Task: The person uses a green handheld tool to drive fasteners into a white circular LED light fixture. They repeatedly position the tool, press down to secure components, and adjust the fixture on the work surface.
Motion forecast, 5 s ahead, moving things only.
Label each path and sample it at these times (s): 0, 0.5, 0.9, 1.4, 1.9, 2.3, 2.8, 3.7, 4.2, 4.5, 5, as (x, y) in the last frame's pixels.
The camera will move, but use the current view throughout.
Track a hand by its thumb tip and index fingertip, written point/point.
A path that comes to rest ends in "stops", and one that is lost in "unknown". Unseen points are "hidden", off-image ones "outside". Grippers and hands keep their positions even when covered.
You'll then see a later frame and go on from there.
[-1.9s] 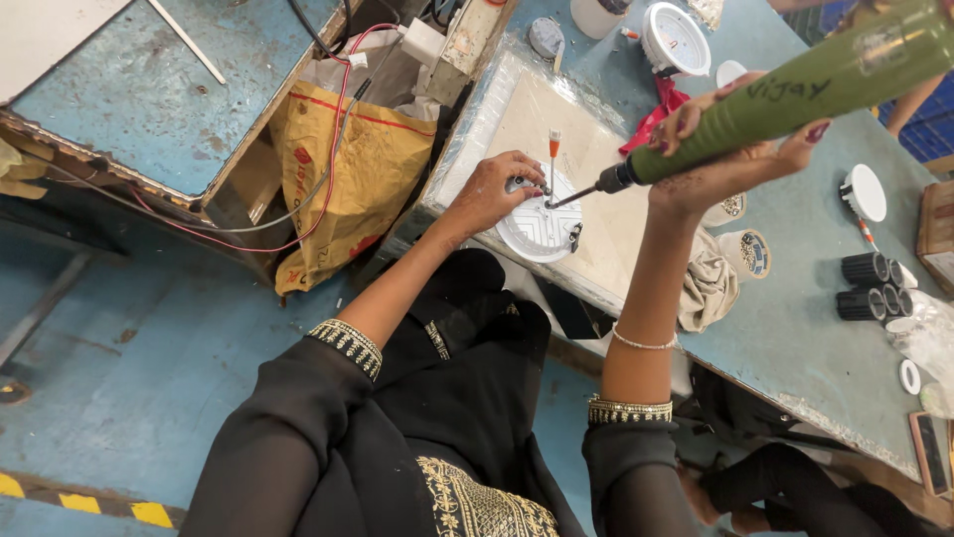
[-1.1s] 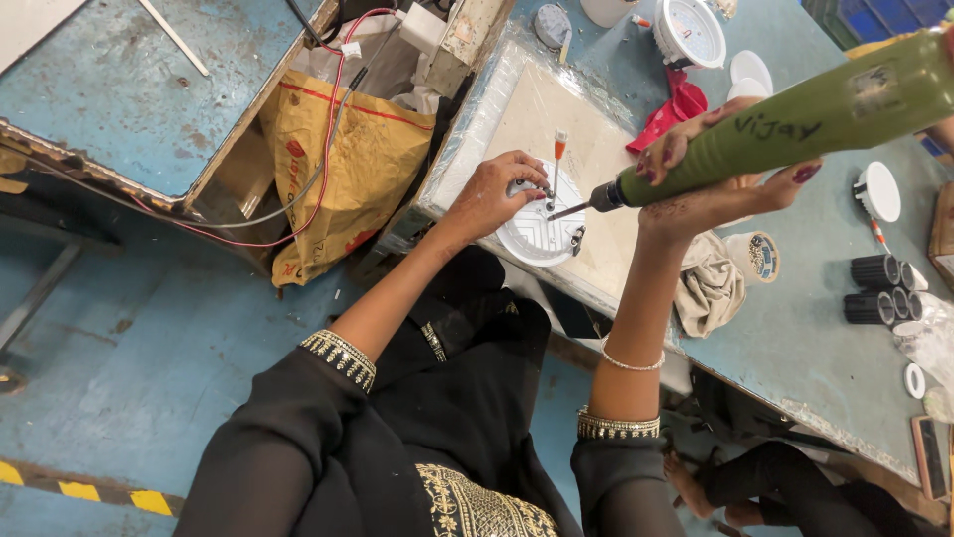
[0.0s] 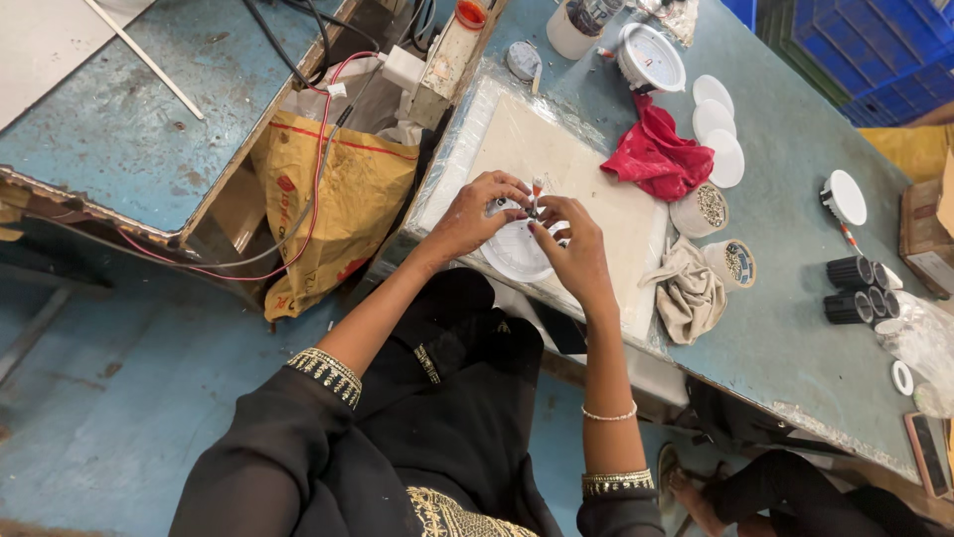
right hand: (534, 229)/(540, 206) (537, 227)/(538, 214) (546, 229)/(547, 227) (537, 226)/(542, 224) (547, 228)/(551, 223) (540, 221)/(543, 216) (539, 224)/(544, 221) (541, 227)/(548, 224) (542, 228)/(544, 220) (552, 230)/(553, 228) (547, 234)/(552, 233)

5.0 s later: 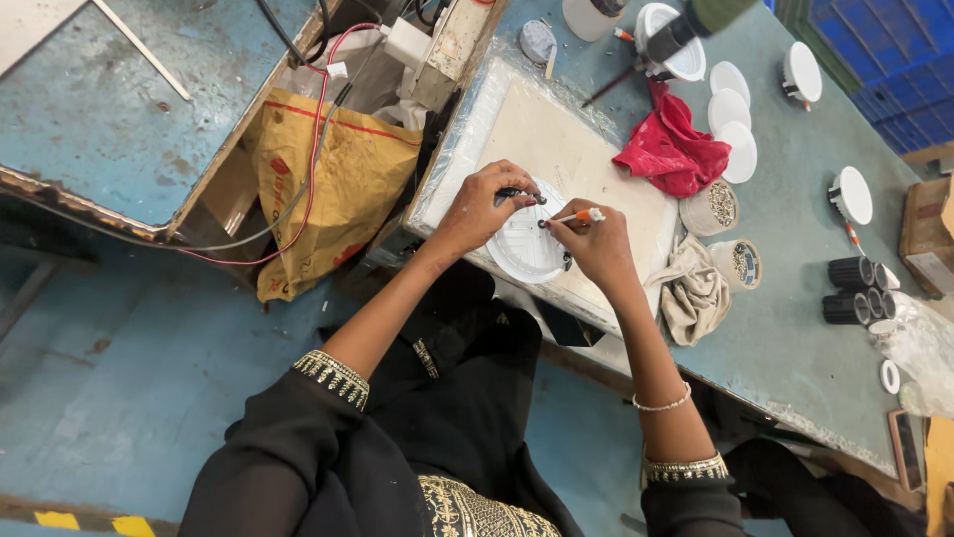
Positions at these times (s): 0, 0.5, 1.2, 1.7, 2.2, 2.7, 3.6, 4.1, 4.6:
white round LED fixture with orange-tipped wire: (529, 234) (528, 228) (537, 239) (550, 232) (549, 230) (553, 236) (554, 230) (567, 242) (577, 232)
small black cable clamp: (540, 198) (543, 196) (542, 199) (555, 209) (555, 205) (556, 210) (556, 209) (560, 211) (576, 259)
left hand: (530, 203)/(533, 191) (532, 199)/(535, 189) (534, 201)/(536, 186) (547, 213)/(546, 203) (550, 209)/(546, 200) (549, 214)/(549, 204) (548, 214)/(546, 202) (551, 215)/(553, 205) (572, 266)/(580, 252)
right hand: (549, 227)/(554, 225) (555, 235)/(549, 213) (566, 226)/(565, 224) (574, 225)/(578, 223) (571, 236)/(571, 222) (577, 231)/(580, 229) (575, 227)/(576, 219) (592, 258)/(597, 253) (579, 282)/(592, 272)

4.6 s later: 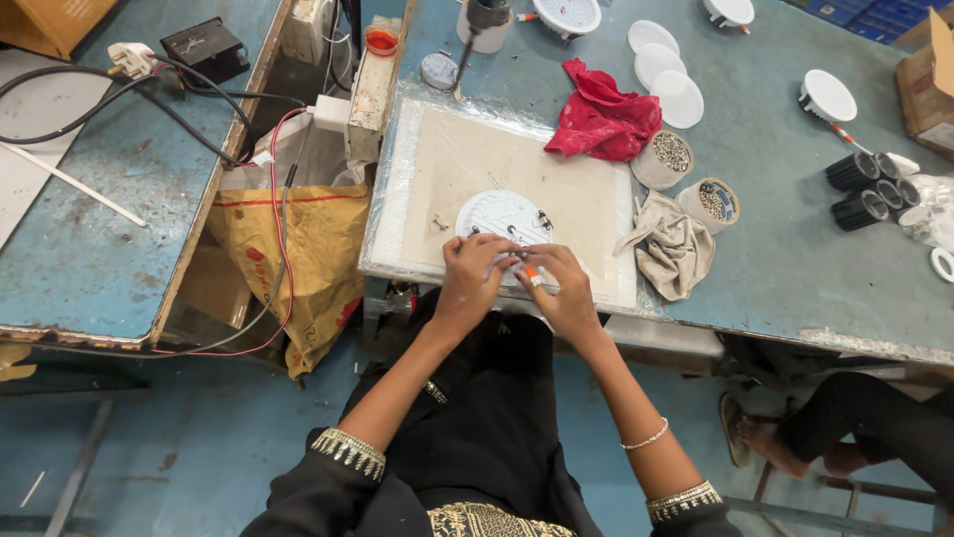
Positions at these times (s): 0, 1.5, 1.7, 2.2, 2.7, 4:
small black cable clamp: (511, 254) (489, 225) (490, 224) (455, 199) hidden (452, 201)
left hand: (510, 261)/(513, 246) (483, 233)/(481, 223) (482, 233)/(481, 223) (456, 207)/(453, 201) (482, 215)/(472, 187) (503, 281)/(488, 213)
right hand: (520, 274)/(527, 261) (511, 230)/(513, 225) (510, 231)/(515, 225) (515, 236)/(517, 227) (512, 226)/(515, 227) (504, 233)/(510, 223)

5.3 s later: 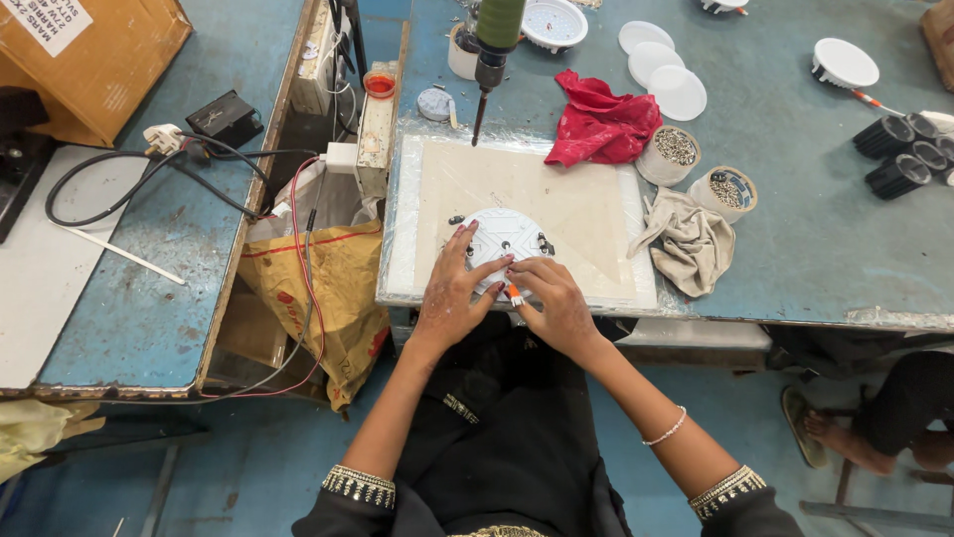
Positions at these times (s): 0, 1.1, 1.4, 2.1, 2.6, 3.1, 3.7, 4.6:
white round LED fixture with orange-tipped wire: (501, 254) (498, 249) (499, 250) (519, 280) (542, 303) (542, 319) (533, 319) (520, 280)
left hand: (501, 286)/(510, 258) (504, 285)/(489, 234) (498, 264)/(473, 223) (511, 284)/(489, 263) (534, 335)/(514, 304) (538, 351)/(522, 322) (529, 350)/(510, 328) (505, 265)/(494, 249)
right hand: (516, 298)/(510, 276) (513, 241)/(514, 239) (514, 242)/(507, 235) (563, 307)/(547, 297) (558, 344)/(552, 347) (556, 365)/(559, 355) (547, 353)/(544, 339) (583, 276)/(556, 281)

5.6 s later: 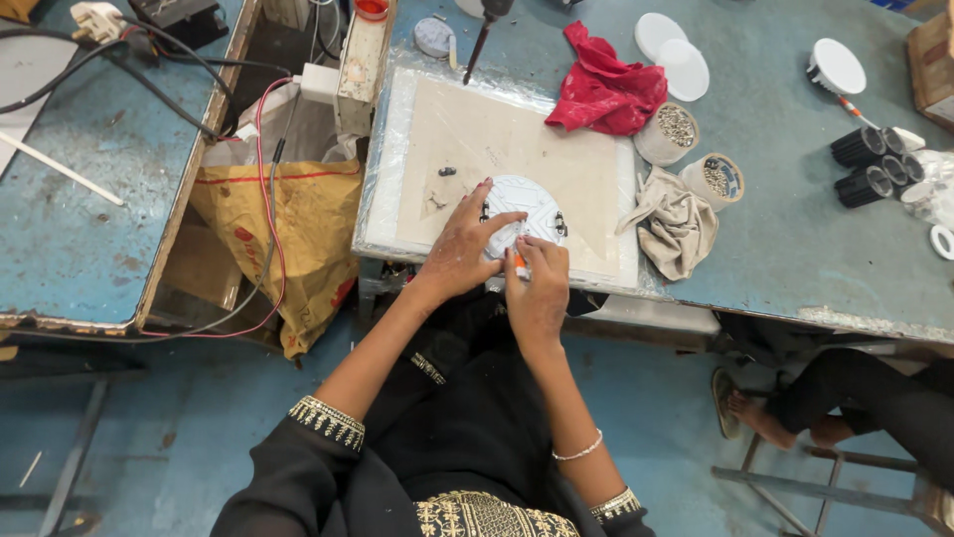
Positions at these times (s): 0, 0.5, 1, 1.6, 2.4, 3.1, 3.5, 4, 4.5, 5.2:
small black cable clamp: (447, 172) (447, 172) (449, 163) (491, 195) (511, 220) (559, 202) (521, 213) (516, 217) (516, 215) (521, 224)
left hand: (508, 258)/(523, 211) (512, 264)/(525, 232) (502, 260)/(520, 235) (485, 204)/(479, 189) (500, 225)/(494, 224) (512, 256)/(532, 234) (509, 263)/(529, 245) (512, 263)/(530, 245) (504, 222)/(509, 214) (513, 230)/(514, 221)
right hand: (511, 257)/(521, 243) (523, 220)/(526, 215) (456, 169)/(456, 160) (504, 206)/(504, 190) (519, 224)/(526, 220) (566, 204)/(566, 196) (531, 222)/(529, 211) (531, 223)/(526, 218) (533, 223)/(525, 217) (535, 207)/(530, 197)

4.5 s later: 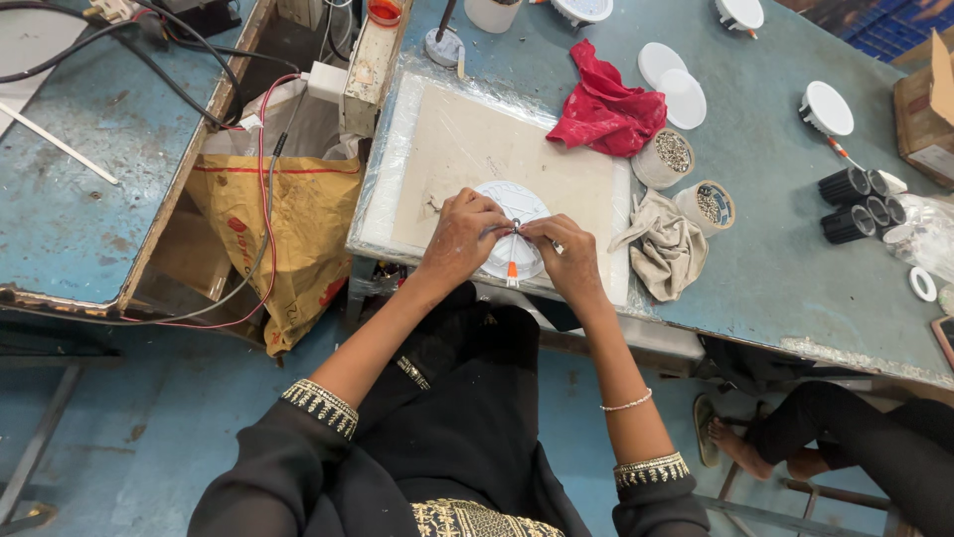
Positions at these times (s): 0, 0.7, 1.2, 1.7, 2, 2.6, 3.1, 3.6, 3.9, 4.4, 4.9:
green electric screwdriver: (447, 15) (447, 15) (606, 30) (863, 54) (813, 109) (755, 103) (735, 100) (737, 93) (738, 90) (736, 94) (734, 111)
right hand: (532, 235)/(525, 229) (535, 219)/(531, 210) unknown

